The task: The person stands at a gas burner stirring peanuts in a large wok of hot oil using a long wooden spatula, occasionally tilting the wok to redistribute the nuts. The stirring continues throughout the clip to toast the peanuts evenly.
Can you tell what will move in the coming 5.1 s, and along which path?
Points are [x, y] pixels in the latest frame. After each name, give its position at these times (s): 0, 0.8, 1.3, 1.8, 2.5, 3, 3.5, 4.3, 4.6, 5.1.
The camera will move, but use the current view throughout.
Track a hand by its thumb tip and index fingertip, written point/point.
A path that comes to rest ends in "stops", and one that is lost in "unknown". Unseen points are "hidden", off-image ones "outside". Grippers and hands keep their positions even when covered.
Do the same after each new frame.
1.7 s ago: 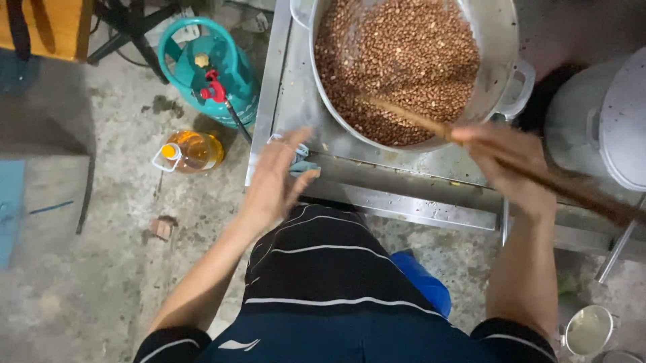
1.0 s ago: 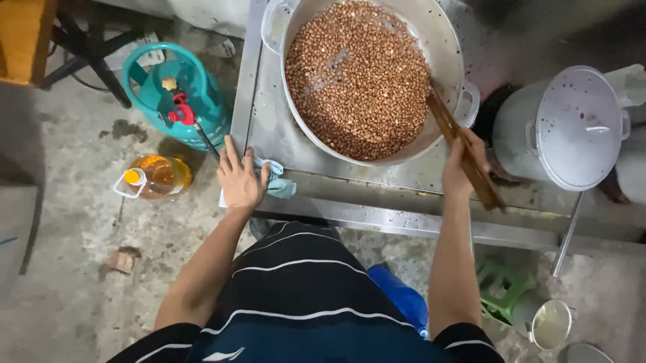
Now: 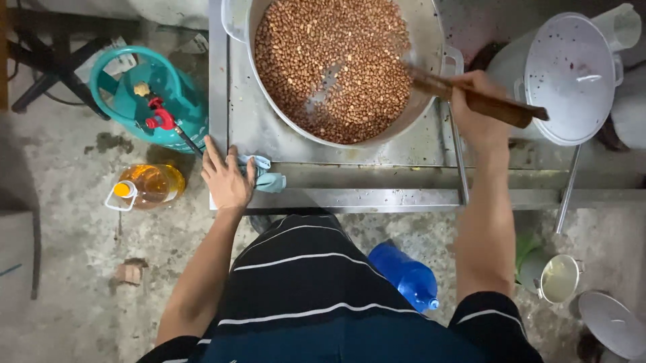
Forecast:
pair of long wooden stirring sticks: [472, 97] [481, 115] [445, 138] [365, 135] [355, 85] [383, 44] [420, 168] [456, 110] [393, 95] [408, 134]
right hand: [456, 85]/[456, 79] [464, 112]/[461, 106] [431, 128]/[430, 122] [364, 135]/[359, 121] [351, 89]/[347, 74] [374, 36]/[368, 29] [388, 164]/[373, 156] [452, 97]/[455, 91] [382, 88]/[383, 73] [402, 127]/[398, 117]

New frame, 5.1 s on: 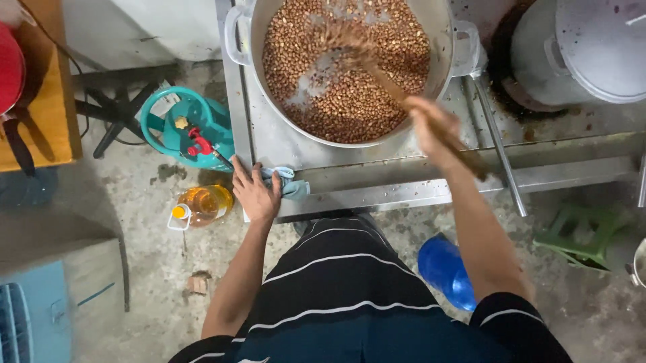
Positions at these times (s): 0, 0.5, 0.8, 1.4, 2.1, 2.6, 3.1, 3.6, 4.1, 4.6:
pair of long wooden stirring sticks: [424, 119] [416, 120] [436, 129] [457, 66] [401, 151] [376, 58] [467, 28] [404, 110] [412, 115] [406, 92]
right hand: [417, 113]/[411, 103] [408, 115]/[408, 101] [423, 126]/[416, 120] [450, 49]/[453, 47] [385, 157]/[372, 153] [374, 68]/[372, 61] [460, 24]/[463, 13] [374, 116]/[369, 116] [409, 111]/[403, 101] [398, 81]/[396, 66]

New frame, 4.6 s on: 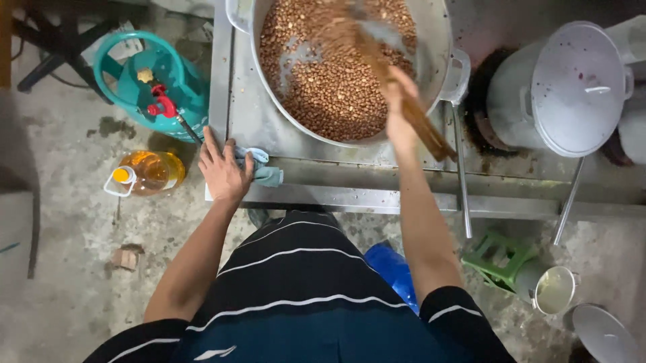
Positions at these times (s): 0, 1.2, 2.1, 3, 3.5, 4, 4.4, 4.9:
pair of long wooden stirring sticks: [402, 99] [427, 148] [454, 109] [404, 123] [479, 102] [461, 100] [455, 127] [325, 83]
right hand: [397, 87]/[397, 72] [415, 145]/[406, 133] [433, 105]/[429, 93] [391, 114]/[387, 106] [442, 100]/[446, 98] [435, 101]/[435, 99] [421, 132]/[414, 125] [320, 69]/[316, 61]

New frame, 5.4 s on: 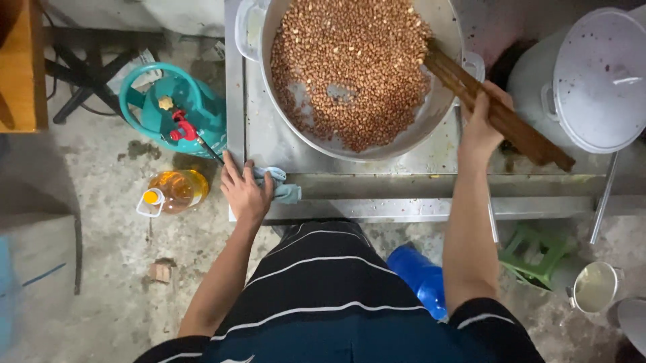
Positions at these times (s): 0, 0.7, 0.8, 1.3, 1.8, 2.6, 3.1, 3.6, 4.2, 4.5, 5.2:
pair of long wooden stirring sticks: [490, 107] [424, 126] [460, 134] [464, 139] [359, 156] [418, 89] [466, 154] [430, 173] [480, 133] [493, 103] [430, 169]
right hand: [482, 94]/[488, 84] [407, 121]/[400, 113] [438, 132]/[430, 122] [453, 123]/[458, 112] [360, 151]/[353, 138] [406, 79]/[406, 67] [441, 144]/[437, 130] [423, 153]/[427, 143] [464, 130]/[457, 122] [476, 92]/[476, 85] [415, 159]/[409, 146]

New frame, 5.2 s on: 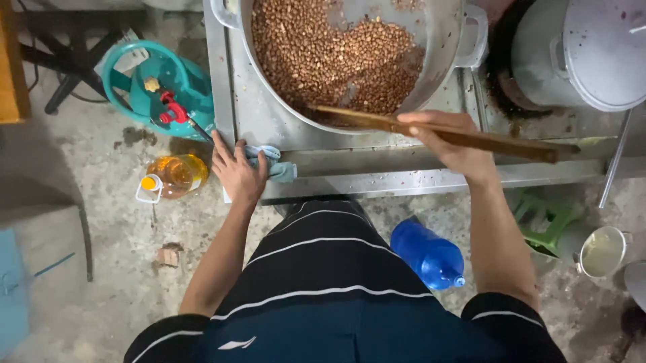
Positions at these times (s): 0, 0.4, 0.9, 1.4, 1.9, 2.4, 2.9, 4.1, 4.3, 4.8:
pair of long wooden stirring sticks: [434, 133] [489, 66] [488, 91] [471, 100] [455, 109] [460, 101] [464, 95] [481, 67] [503, 6] [415, 30]
right hand: [417, 123]/[410, 110] [470, 51]/[467, 43] [454, 102]/[448, 90] unknown

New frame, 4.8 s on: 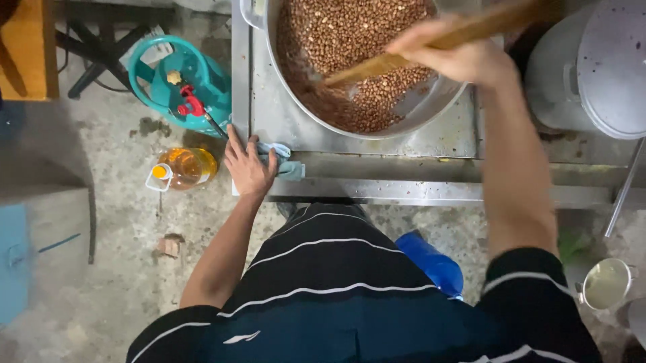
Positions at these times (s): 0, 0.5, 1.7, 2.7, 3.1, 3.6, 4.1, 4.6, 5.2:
pair of long wooden stirring sticks: [439, 42] [373, 116] [458, 110] [522, 92] [479, 121] [475, 120] [474, 51] [450, 74] [397, 101]
right hand: [405, 51]/[391, 50] [369, 112]/[360, 102] [445, 109]/[442, 96] [498, 96]/[493, 85] [462, 100]/[458, 94] [453, 115]/[451, 103] [463, 35]/[467, 25] [412, 79]/[401, 76] [387, 86]/[384, 82]

